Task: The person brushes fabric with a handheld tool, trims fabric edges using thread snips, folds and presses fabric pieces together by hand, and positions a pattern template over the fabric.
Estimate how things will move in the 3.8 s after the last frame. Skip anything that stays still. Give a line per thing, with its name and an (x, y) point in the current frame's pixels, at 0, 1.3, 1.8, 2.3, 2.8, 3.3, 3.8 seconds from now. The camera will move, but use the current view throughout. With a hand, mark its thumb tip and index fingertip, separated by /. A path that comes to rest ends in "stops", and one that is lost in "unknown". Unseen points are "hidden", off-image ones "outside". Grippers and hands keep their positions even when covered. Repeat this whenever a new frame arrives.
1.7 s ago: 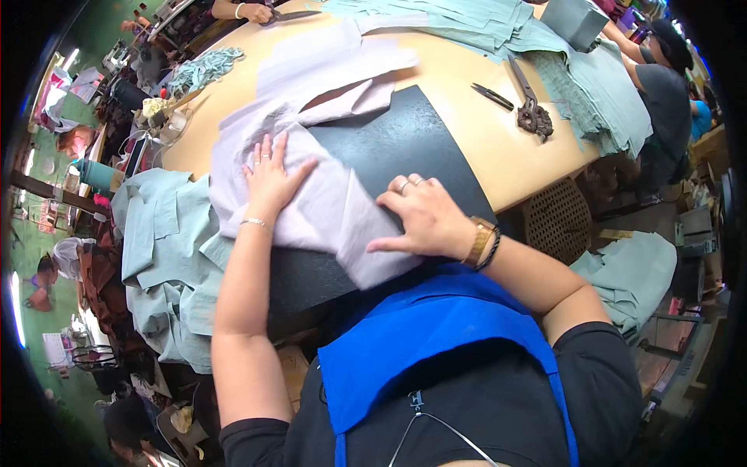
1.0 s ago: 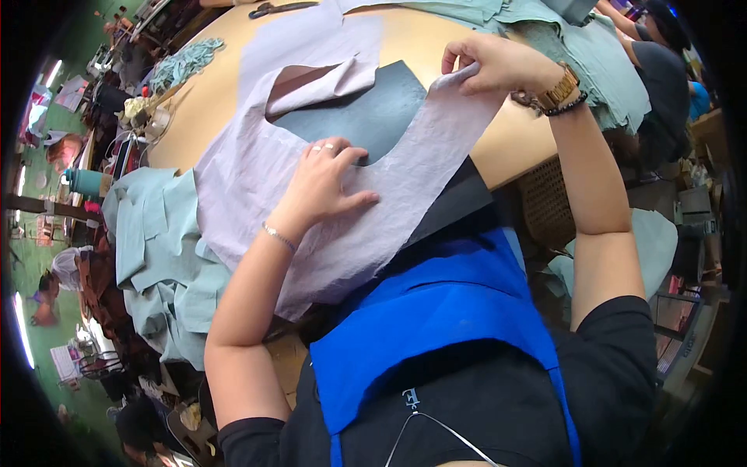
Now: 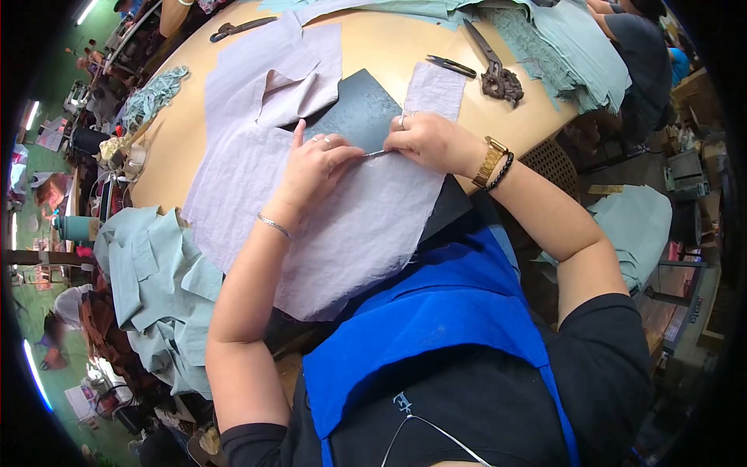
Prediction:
lilac fabric piece: (333, 222) (323, 224) (323, 224) (329, 222) (383, 218) (378, 223) (366, 232)
left hand: (350, 160)/(360, 154) (309, 151)/(321, 145) (305, 151)/(318, 144) (298, 233)/(262, 194) (377, 228)/(350, 184) (343, 196)/(344, 186) (342, 197)/(344, 187)
right hand: (401, 149)/(395, 149) (375, 170)/(354, 153) (387, 170)/(365, 158) (424, 128)/(419, 121) (384, 153)/(374, 138) (385, 176)/(374, 149) (368, 215)/(358, 168)

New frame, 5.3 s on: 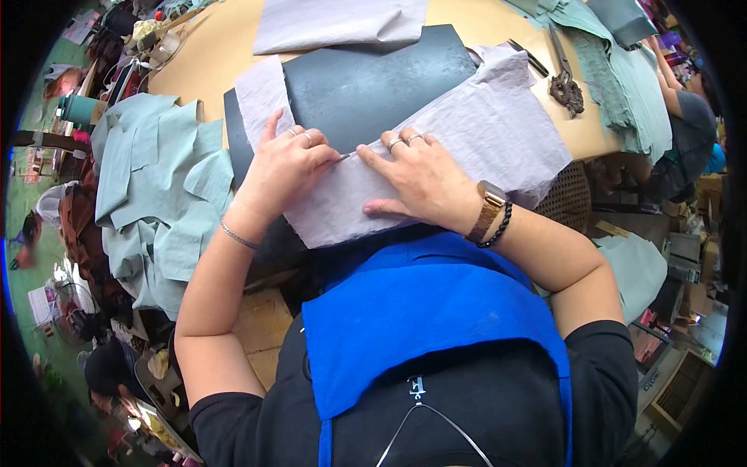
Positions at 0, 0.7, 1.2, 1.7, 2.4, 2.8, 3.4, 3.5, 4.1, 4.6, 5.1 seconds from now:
lilac fabric piece: (379, 187) (356, 185) (351, 189) (378, 181) (392, 184) (393, 178) (360, 186) (341, 190) (92, 197) (194, 96) (194, 96)
lilac fabric piece: (338, 21) (338, 21) (338, 21) (338, 21) (338, 21) (338, 21) (338, 21) (338, 21) (338, 21) outside (345, 92)
left hand: (327, 161)/(331, 158) (303, 156)/(310, 151) (299, 157)/(310, 148) (363, 193)/(344, 155) (360, 208)/(341, 157) (319, 214)/(277, 190) (300, 209)/(303, 203) (259, 202)/(263, 182) unknown
right hand: (371, 206)/(367, 149) (363, 208)/(349, 151) (363, 216)/(347, 149) (389, 192)/(397, 130) (388, 193)/(383, 143) (416, 160)/(428, 106) (390, 167)/(400, 108) (384, 169)/(390, 110) (415, 108)/(422, 64) (366, 54)/(374, 54) (523, 50)/(521, 40)

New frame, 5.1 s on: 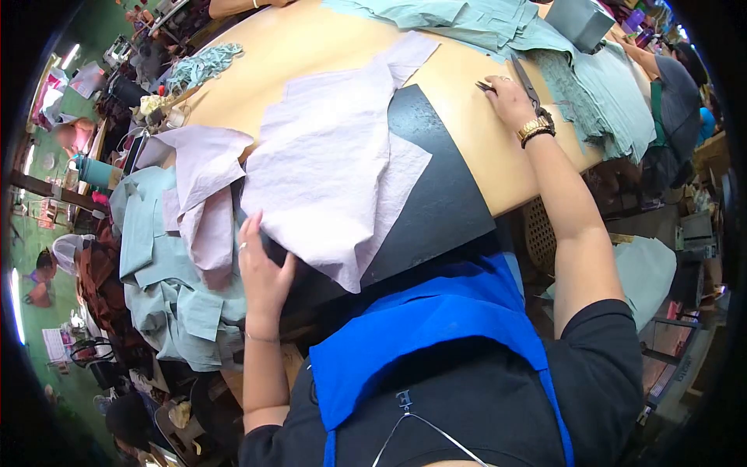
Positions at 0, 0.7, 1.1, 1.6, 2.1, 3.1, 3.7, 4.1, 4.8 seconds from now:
lilac fabric piece: (327, 169) (328, 151) (361, 135) (382, 128) (377, 136) (380, 144) (378, 143) (378, 143) (345, 151)
black thread snips: (487, 88) hidden hidden (393, 194) (387, 174) (390, 201) (393, 204) (391, 206) (454, 185)
left hand: (291, 242)/(268, 221) (310, 239)/(341, 232) (296, 216)/(315, 197) (328, 200)/(331, 188) (304, 185)/(318, 169) (327, 200)/(329, 183) (328, 201)/(329, 184) (328, 201)/(328, 182) (259, 240)/(239, 218)
right hand: (488, 91)/(485, 80) (400, 70)/(409, 68) (483, 51)/(493, 53) (378, 205)/(378, 215) (379, 151)/(384, 182) (384, 183)/(373, 207) (386, 187)/(377, 212) (384, 189)/(376, 214) (448, 167)/(431, 186)

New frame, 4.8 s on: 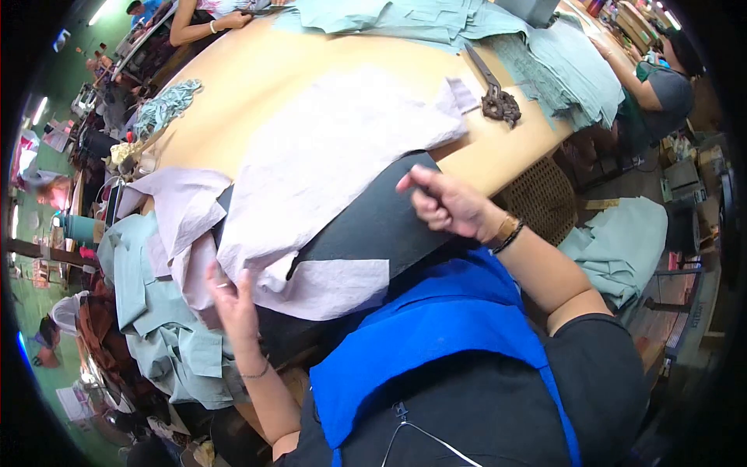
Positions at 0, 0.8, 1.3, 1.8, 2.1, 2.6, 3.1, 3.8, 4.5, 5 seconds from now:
lilac fabric piece: (315, 169) (304, 151) (301, 152) (302, 154) (300, 160) (287, 197) (271, 195) (334, 251) (353, 243) (355, 248)
black thread snips: (423, 187) (396, 182) (396, 180) (394, 179) (430, 165) (478, 131) stops
left hand: (244, 273)/(222, 254) (343, 174)/(340, 175) (341, 174)/(338, 175) (342, 175)/(340, 176) (332, 183)/(337, 170) (282, 166)/(260, 148) (290, 208)/(254, 181) (389, 231)/(372, 203) (363, 206)/(371, 202) (354, 215)/(373, 207)
right hand: (415, 169)/(402, 191) (391, 162)/(375, 177) (395, 163)/(380, 177) (391, 160)/(376, 174) (427, 144)/(412, 154) (468, 137)/(472, 123) (376, 245)/(370, 218) (448, 105)/(430, 96) (411, 194)/(407, 194) (412, 209)/(399, 200)

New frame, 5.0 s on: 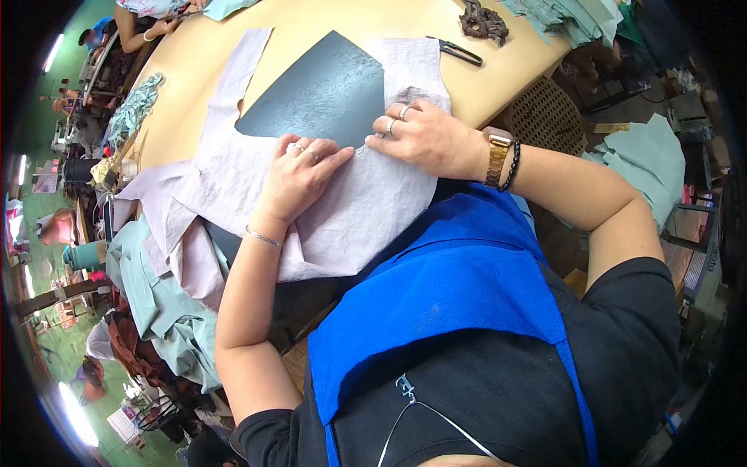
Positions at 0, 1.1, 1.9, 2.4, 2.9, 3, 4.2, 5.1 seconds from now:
lilac fabric piece: (338, 201) (317, 206) (329, 205) (364, 191) (362, 188) (361, 189) (329, 222) (317, 233)
left hand: (332, 165)/(351, 153) (293, 158)/(306, 150) (274, 215)/(254, 204) (341, 193)/(322, 171) (327, 159)/(329, 148) (327, 159)/(329, 148) (303, 212)/(304, 199) (281, 229)/(287, 218)
right hand: (395, 148)/(379, 140) (359, 157)/(322, 147) (409, 96)/(403, 97) (367, 119)/(357, 103) (370, 128)/(352, 111) (368, 135)/(351, 114) (347, 216)/(318, 173) (334, 242)/(301, 197)

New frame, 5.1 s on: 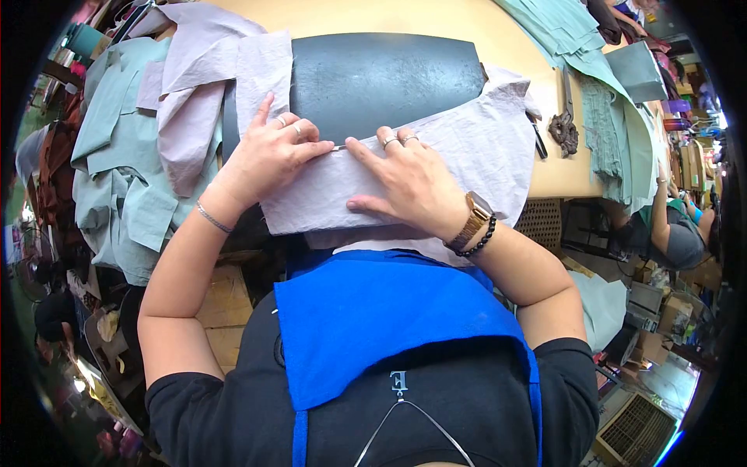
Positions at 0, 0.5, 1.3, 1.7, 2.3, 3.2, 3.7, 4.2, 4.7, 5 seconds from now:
lilac fabric piece: (356, 184) (349, 184) (343, 181) (348, 186) (362, 178) (127, 106) (140, 114) stops
left hand: (312, 154)/(324, 149) (295, 147)/(309, 144) (288, 138)/(300, 135) (285, 139)/(300, 132) (335, 197)/(296, 137) (51, 147)/(50, 157) (298, 212)/(274, 164) (280, 213)/(254, 153) (244, 221)/(234, 153) (222, 224)/(217, 155)
right hand: (355, 203)/(358, 141) (353, 202)/(346, 144) (334, 204)/(318, 137) (363, 217)/(356, 147) (391, 188)/(414, 132) (533, 137)/(538, 127) (430, 215)/(447, 157) (347, 250)/(319, 194) (306, 260)/(270, 209) (312, 243)/(286, 189)

